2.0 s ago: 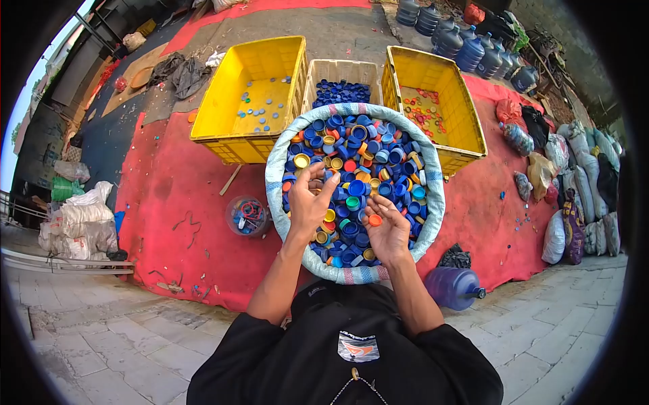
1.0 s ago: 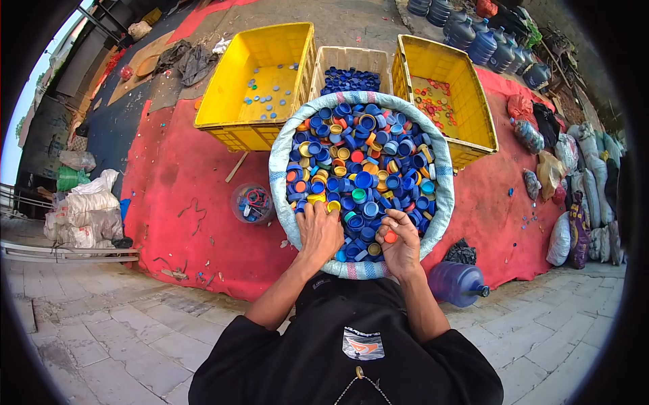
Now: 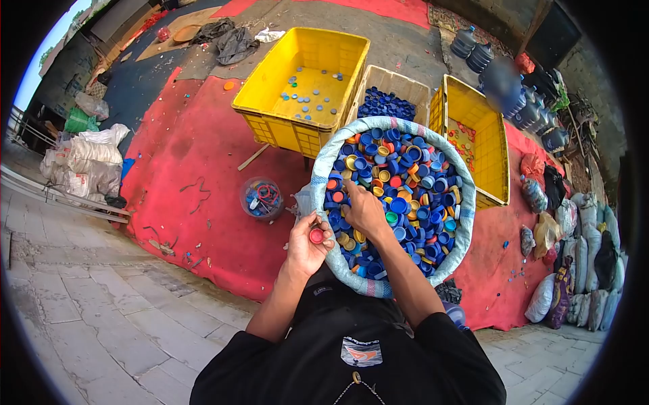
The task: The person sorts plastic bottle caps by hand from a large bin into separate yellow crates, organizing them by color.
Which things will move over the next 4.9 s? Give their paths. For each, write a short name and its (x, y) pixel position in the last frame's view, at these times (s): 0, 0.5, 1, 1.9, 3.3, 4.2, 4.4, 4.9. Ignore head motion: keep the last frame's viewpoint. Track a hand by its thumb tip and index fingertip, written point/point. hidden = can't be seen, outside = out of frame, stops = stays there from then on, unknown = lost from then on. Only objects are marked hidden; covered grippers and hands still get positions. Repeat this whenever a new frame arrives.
orange bottle caps: hidden hidden hidden hidden hidden (412, 251) (418, 248) (453, 287)
red and orange bottle caps: (316, 236) (324, 219) (331, 225) (344, 235) (368, 227) (398, 238) (411, 238) (440, 237)
left hand: (310, 213)/(316, 221) (347, 209)/(338, 200) (393, 215)/(405, 229) (344, 215)/(355, 213) (377, 201)/(387, 216) (423, 239)/(414, 222) (418, 217)/(410, 206) (447, 225)/(456, 228)
right hand: (347, 207)/(348, 185) (354, 216)/(362, 184) (394, 234)/(418, 211) (408, 211)/(414, 198) (385, 221)/(411, 197) (424, 226)/(413, 221) (429, 232)/(418, 225) (468, 278)/(466, 270)

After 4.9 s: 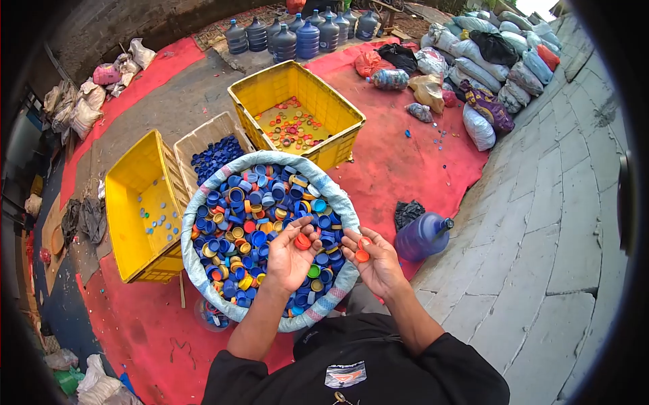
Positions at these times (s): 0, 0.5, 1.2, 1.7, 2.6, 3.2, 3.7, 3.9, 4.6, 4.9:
orange bottle caps: (362, 253) (402, 197) (407, 168) hidden hidden hidden hidden hidden hidden hidden
red and orange bottle caps: (302, 241) (370, 188) (380, 172) (328, 125) hidden hidden hidden hidden hidden hidden
dark blue bottle caps: hidden hidden hidden hidden hidden hidden (309, 236) (309, 237) (292, 238) (286, 238)
dark blue bottle caps: hidden hidden hidden hidden hidden hidden (243, 260) (230, 267) (246, 268) (253, 268)
left hand: (296, 228)/(308, 218) (368, 180)/(366, 169) (377, 166)/(377, 164) (330, 112)/(330, 131) (261, 279)/(257, 276) (248, 272)/(227, 252) (256, 263)/(240, 244) (237, 268)/(231, 258) (248, 289)/(250, 290) (263, 261)/(244, 256)
right hand: (364, 237)/(360, 227) (402, 184)/(395, 182) (406, 158)/(399, 159) (373, 101)/(363, 105) (289, 232)/(278, 223) (257, 239)/(257, 233) (322, 223)/(301, 222) (308, 221)/(304, 228) (258, 254)/(252, 232) (277, 224)/(265, 229)

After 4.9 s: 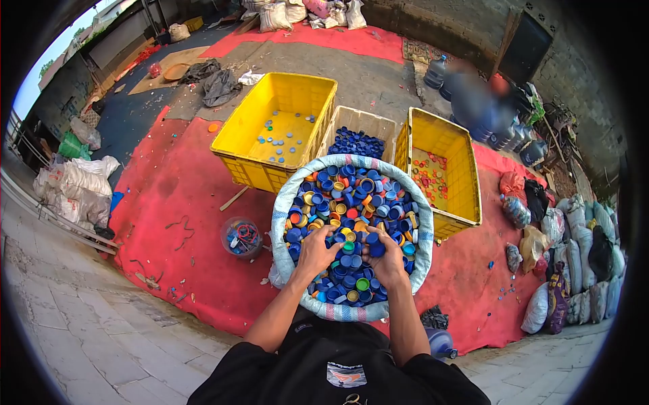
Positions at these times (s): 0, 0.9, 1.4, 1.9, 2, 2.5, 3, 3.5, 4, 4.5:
dark blue bottle caps: (375, 246) (376, 250) (377, 240) (382, 143) hidden hidden hidden hidden hidden hidden
dark blue bottle caps: (331, 241) (349, 234) (341, 228) hidden hidden hidden hidden hidden hidden hidden
orange bottle caps: hidden hidden hidden hidden hidden hidden hidden (398, 243) (395, 265) (380, 262)
red bottle caps: hidden hidden hidden hidden hidden (352, 213) (352, 213) (352, 213) (349, 213) (292, 244)
left hand: (343, 244)/(334, 227) (357, 237)/(345, 226) (348, 212)/(350, 214) (339, 114)/(350, 139) (337, 118)/(340, 144) (323, 212)/(323, 210) (336, 237)/(332, 233) (352, 218)/(350, 207) (355, 217)/(351, 211) (287, 222)/(294, 228)
right hand: (381, 232)/(369, 227) (383, 240)/(373, 234) (389, 232)/(378, 221) (401, 150)/(388, 147) (404, 159)/(395, 153) (378, 227)/(386, 215) (364, 208)/(374, 188) (401, 243)/(403, 230) (406, 262)/(402, 250) (354, 252)/(360, 238)

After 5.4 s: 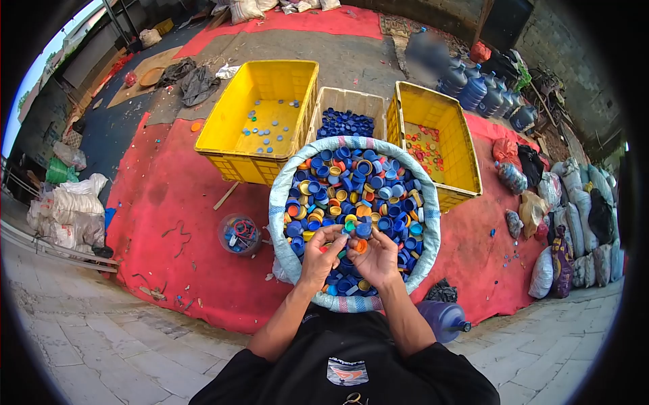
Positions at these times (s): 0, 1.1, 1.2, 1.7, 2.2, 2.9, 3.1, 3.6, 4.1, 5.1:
orange bottle caps: (360, 246) (441, 264) (438, 268) (430, 266) (442, 256) hidden hidden hidden hidden hidden
turquoise bottle cap: (416, 229) (416, 229) (416, 229) (416, 229) (416, 229) (416, 229) (416, 229) (416, 229) (428, 232) (444, 257)
left hand: (344, 239)/(343, 230) (408, 245)/(399, 243) (405, 246)/(398, 243) (400, 244)/(397, 239) (413, 224)/(412, 226) (431, 127)/(427, 132) (398, 156)/(403, 143) (309, 243)/(310, 234) (380, 237)/(382, 228) (414, 218)/(412, 214)
right hand: (375, 227)/(359, 225) (459, 257)/(448, 250) (456, 262)/(445, 254) (443, 260)/(434, 253) (451, 256)/(446, 240) (465, 197)/(455, 188) (456, 226)/(456, 215) (422, 239)/(424, 220) (429, 241)/(440, 222) (439, 250)/(440, 245)

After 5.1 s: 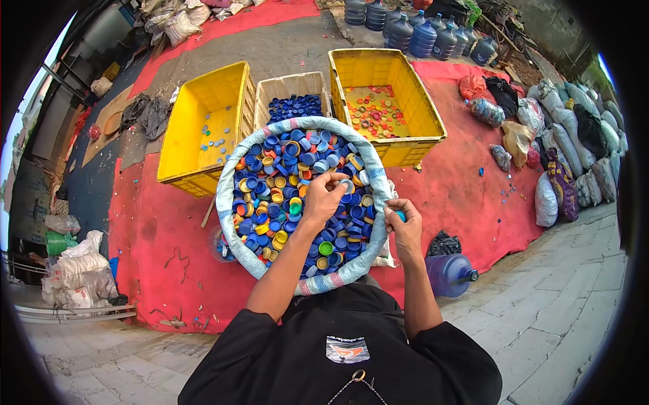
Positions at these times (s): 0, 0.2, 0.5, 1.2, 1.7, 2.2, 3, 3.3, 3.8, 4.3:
turquoise bottle cap: (400, 216) hidden hidden hidden (346, 224) (268, 222) hidden hidden hidden hidden
white bottle cap: hidden hidden (362, 177) (362, 188) (337, 209) (253, 208) hidden hidden hidden hidden
pale blue bottle caps: (347, 186) (300, 201) (276, 241) (305, 229) (292, 233) (226, 220) hidden hidden hidden hidden
left hand: (347, 184)/(346, 180) (293, 196)/(301, 188) (266, 220)/(270, 231) (313, 232)/(303, 229) (287, 227)/(287, 227) (222, 208)/(225, 205) (137, 344)/(105, 326) outside/(164, 394) outside/(346, 354) outside/(282, 365)
right hand: (386, 210)/(388, 204) (377, 198)/(381, 189) (366, 183)/(370, 176) (363, 192)/(364, 192) (348, 216)/(339, 203) (267, 212)/(255, 202) (277, 236)/(273, 200) (312, 253)/(306, 215) (341, 255)/(331, 216) (318, 247)/(314, 214)

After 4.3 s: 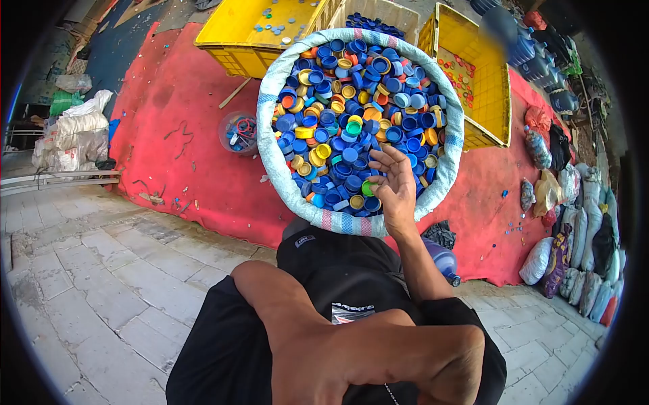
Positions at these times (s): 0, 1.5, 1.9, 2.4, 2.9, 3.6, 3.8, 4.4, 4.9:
dark blue bottle caps: hidden hidden hidden (397, 136) (391, 162) (360, 134) (360, 125) hidden hidden
left hand: outside (314, 115)/(317, 109) (303, 121)/(300, 124) (328, 125)/(325, 112) (334, 121)/(323, 122) (319, 93)/(326, 97) (331, 89)/(336, 88) (334, 32)/(343, 22) outside/(398, 393)
right hand: (374, 187)/(383, 148) (379, 146)/(387, 130) (375, 133)/(367, 109) (404, 143)/(403, 125) (408, 153)/(396, 148) (382, 127)/(363, 119) (378, 119)/(363, 111) (425, 60)/(431, 55) (415, 136)/(425, 114)

